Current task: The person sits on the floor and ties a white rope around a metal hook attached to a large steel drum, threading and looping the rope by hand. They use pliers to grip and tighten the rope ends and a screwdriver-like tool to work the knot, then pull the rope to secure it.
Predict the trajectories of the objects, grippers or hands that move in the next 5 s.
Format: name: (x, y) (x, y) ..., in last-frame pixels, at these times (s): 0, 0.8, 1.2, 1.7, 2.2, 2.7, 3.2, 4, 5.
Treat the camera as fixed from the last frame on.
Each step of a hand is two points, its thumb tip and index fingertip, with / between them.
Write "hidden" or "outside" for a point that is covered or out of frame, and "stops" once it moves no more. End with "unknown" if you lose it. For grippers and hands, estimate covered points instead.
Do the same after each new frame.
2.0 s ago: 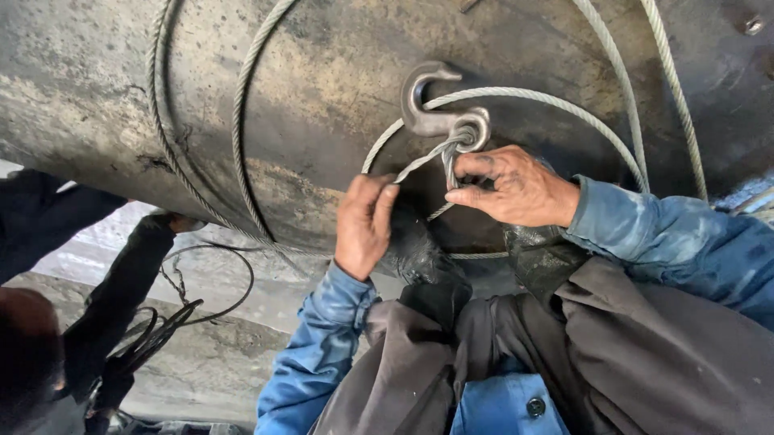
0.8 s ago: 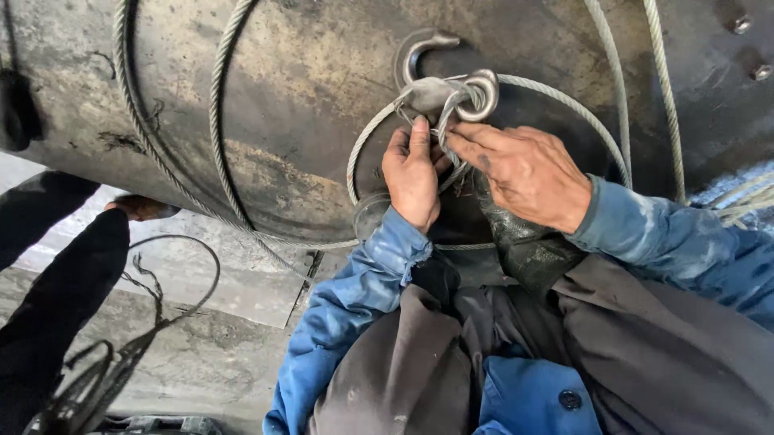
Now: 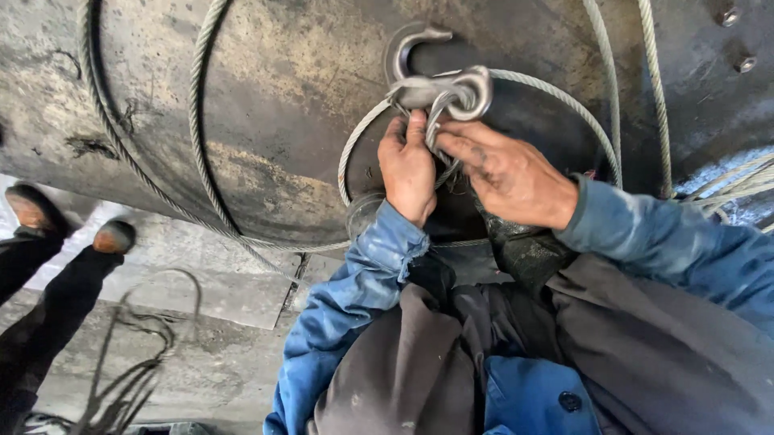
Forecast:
steel eye hook: (423, 91) (424, 78) (428, 73) (430, 74) (434, 70) (477, 68) (485, 60) (486, 60) (462, 64)
whitish twisted wire rope: (437, 111) (447, 105) (450, 108) (450, 103) (454, 104) (471, 118) (484, 113) (495, 121) (456, 108)
left hand: (414, 111)/(423, 109) (424, 121)/(438, 125) (413, 101)/(430, 106) (423, 112)/(438, 115) (423, 104)/(440, 106) (435, 100)/(450, 99) (447, 116)/(454, 109) (453, 131)/(457, 124) (459, 126)/(437, 69)
right hand: (474, 163)/(435, 130) (463, 153)/(443, 122) (469, 158)/(437, 127) (459, 147)/(444, 124) (458, 137)/(438, 109) (466, 145)/(444, 103) (470, 146)/(453, 115) (486, 150)/(466, 135) (510, 191)/(482, 152)

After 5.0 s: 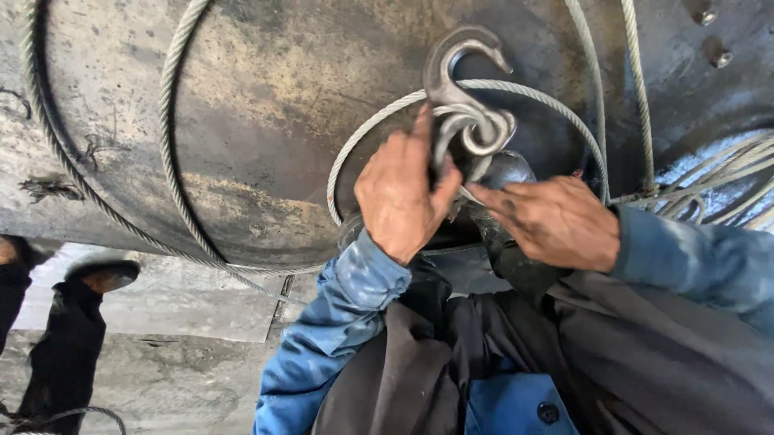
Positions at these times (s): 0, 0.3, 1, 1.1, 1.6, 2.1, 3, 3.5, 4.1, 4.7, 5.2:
steel eye hook: (450, 95) (450, 97) (448, 102) (447, 103) (451, 101) (453, 94) (453, 106) (456, 105) (449, 103) (455, 103) (465, 75)
whitish twisted wire rope: (445, 140) (443, 135) (447, 148) (441, 148) (424, 142) (423, 116) (424, 151) (424, 154) (448, 179) (413, 143) (426, 127)
left hand: (449, 161)/(425, 108) (454, 157)/(430, 140) (443, 133)/(463, 161) (438, 148)/(449, 170) (412, 147)/(433, 165) (403, 116)/(419, 137) (401, 153)/(426, 163) (401, 154)/(423, 186) (443, 203)/(437, 213) (390, 151)/(423, 165) (410, 147)/(396, 146)
right hand: (502, 220)/(473, 181) (535, 231)/(508, 204) (504, 227)/(473, 201) (513, 231)/(473, 197) (516, 224)/(486, 197) (451, 209)/(441, 181) (472, 213)/(466, 196) (466, 205)/(449, 180) (466, 203)/(464, 186) (455, 208)/(457, 201) (454, 138)/(457, 95)

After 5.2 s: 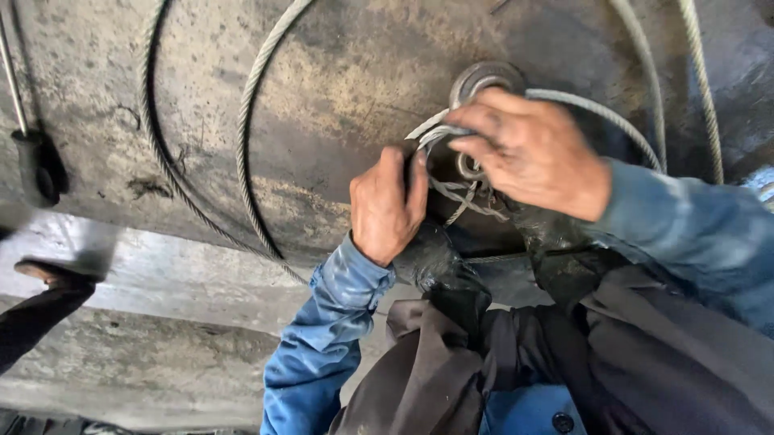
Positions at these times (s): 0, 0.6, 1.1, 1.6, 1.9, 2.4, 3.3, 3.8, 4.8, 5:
steel eye hook: (466, 91) (465, 88) (457, 97) (451, 103) (447, 109) (445, 116) (451, 133) (448, 135) (422, 143) (426, 135)
whitish twisted wire rope: (433, 137) (440, 126) (437, 137) (440, 139) (438, 151) (440, 166) (434, 171) (431, 176) (419, 180) (417, 172)
left hand: (420, 155)/(408, 154) (423, 146)/(413, 134) (429, 161)/(408, 150) (434, 165)/(420, 157) (426, 167)/(417, 164) (422, 177)/(441, 174) (419, 184)/(441, 190) (420, 199)/(443, 196) (399, 188)/(431, 200) (399, 192)/(430, 198)
right hand: (457, 146)/(458, 108) (446, 133)/(457, 115) (446, 141)/(463, 122) (456, 139)/(455, 128) (456, 147)/(458, 132) (454, 161)/(458, 146) (470, 213)/(479, 203) (491, 192)/(512, 175) (506, 250)/(512, 230) (555, 213)/(531, 194)

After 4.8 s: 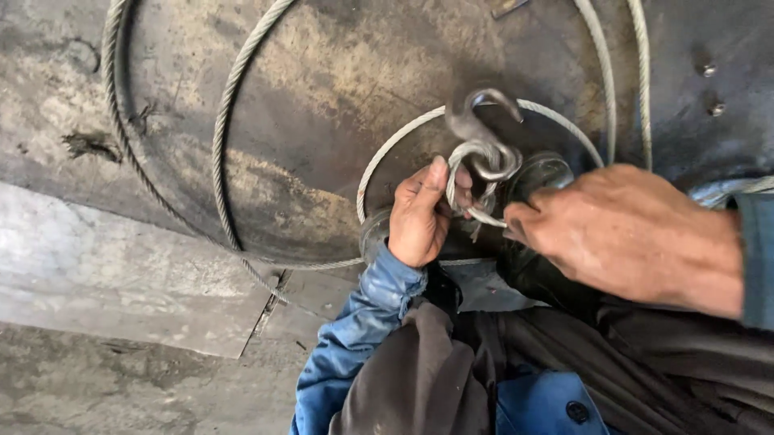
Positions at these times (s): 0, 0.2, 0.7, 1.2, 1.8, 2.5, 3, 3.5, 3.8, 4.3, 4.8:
steel eye hook: (466, 123) (465, 118) (472, 111) (467, 113) (473, 114) (479, 103) (489, 103) (493, 102) (493, 138) (483, 89) (490, 89)
whitish twisted wire rope: (456, 162) (450, 155) (452, 149) (450, 151) (443, 144) (447, 141) (455, 143) (460, 139) (452, 128) (450, 145) (441, 127)
left hand: (434, 167)/(464, 184) (434, 172)/(463, 182) (436, 169)/(465, 164) (426, 166)/(460, 163) (422, 147)/(455, 154) (428, 154)/(458, 152) (435, 149)/(467, 146) (439, 152)/(467, 151) (426, 133)/(469, 146) (424, 151)/(467, 169) (403, 138)/(444, 158)
right hand: (544, 234)/(544, 218) (583, 204)/(555, 187) (524, 180)/(513, 168) (521, 170)/(522, 164) (519, 195)/(539, 192) (571, 169)/(564, 167) (486, 190)/(495, 171) (492, 175)/(498, 160) (483, 124)/(473, 112) (475, 138)/(464, 129) (481, 131)/(475, 117)

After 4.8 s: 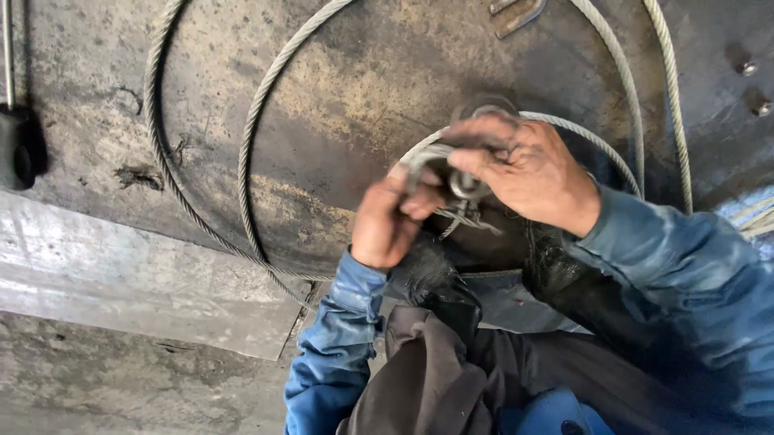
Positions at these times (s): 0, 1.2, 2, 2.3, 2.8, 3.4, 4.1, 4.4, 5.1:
steel eye hook: (469, 118) (364, 135) (358, 151) (359, 157) (362, 148) (360, 122) (371, 126) (392, 110) (395, 87)
whitish twisted wire rope: (424, 156) (427, 168) (424, 184) (419, 191) (426, 201) (424, 197) (422, 206) (432, 182) (419, 153)
left hand: (389, 167)/(430, 184) (359, 159)/(387, 178) (362, 182)/(382, 184) (359, 191)/(383, 194) (399, 195)/(384, 185) (401, 169)/(378, 165) (354, 168)/(387, 169) (391, 183)/(407, 162) (413, 167)/(425, 164)
right hand: (462, 159)/(457, 145) (444, 173)/(455, 161) (477, 179)/(447, 168) (473, 164)/(451, 159) (478, 223)/(476, 209) (436, 231)/(445, 223) (451, 223)/(458, 209) (450, 209)/(452, 192) (453, 171)/(466, 157)

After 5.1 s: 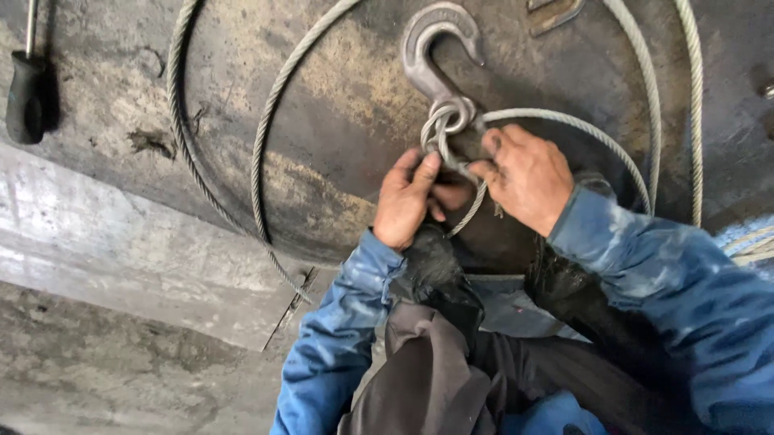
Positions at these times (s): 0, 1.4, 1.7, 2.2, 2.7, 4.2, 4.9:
steel eye hook: (426, 75) (469, 92) (470, 104) (479, 112) (473, 134) (451, 188) (446, 187)
whitish twisted wire rope: (443, 145) (475, 142) (480, 155) (497, 161) (482, 180) (459, 240) (441, 218)
left hand: (435, 159)/(446, 158) (431, 176)/(430, 172) (445, 185)/(451, 191) (433, 161)/(469, 166) (456, 176)/(477, 218) (428, 250)/(433, 269) (410, 218)/(432, 245)
right hand: (476, 166)/(491, 153) (511, 146)/(514, 107) (496, 162)/(491, 130) (518, 159)/(509, 135) (533, 173)/(534, 147) (542, 190)/(505, 189) (515, 221)/(497, 200)

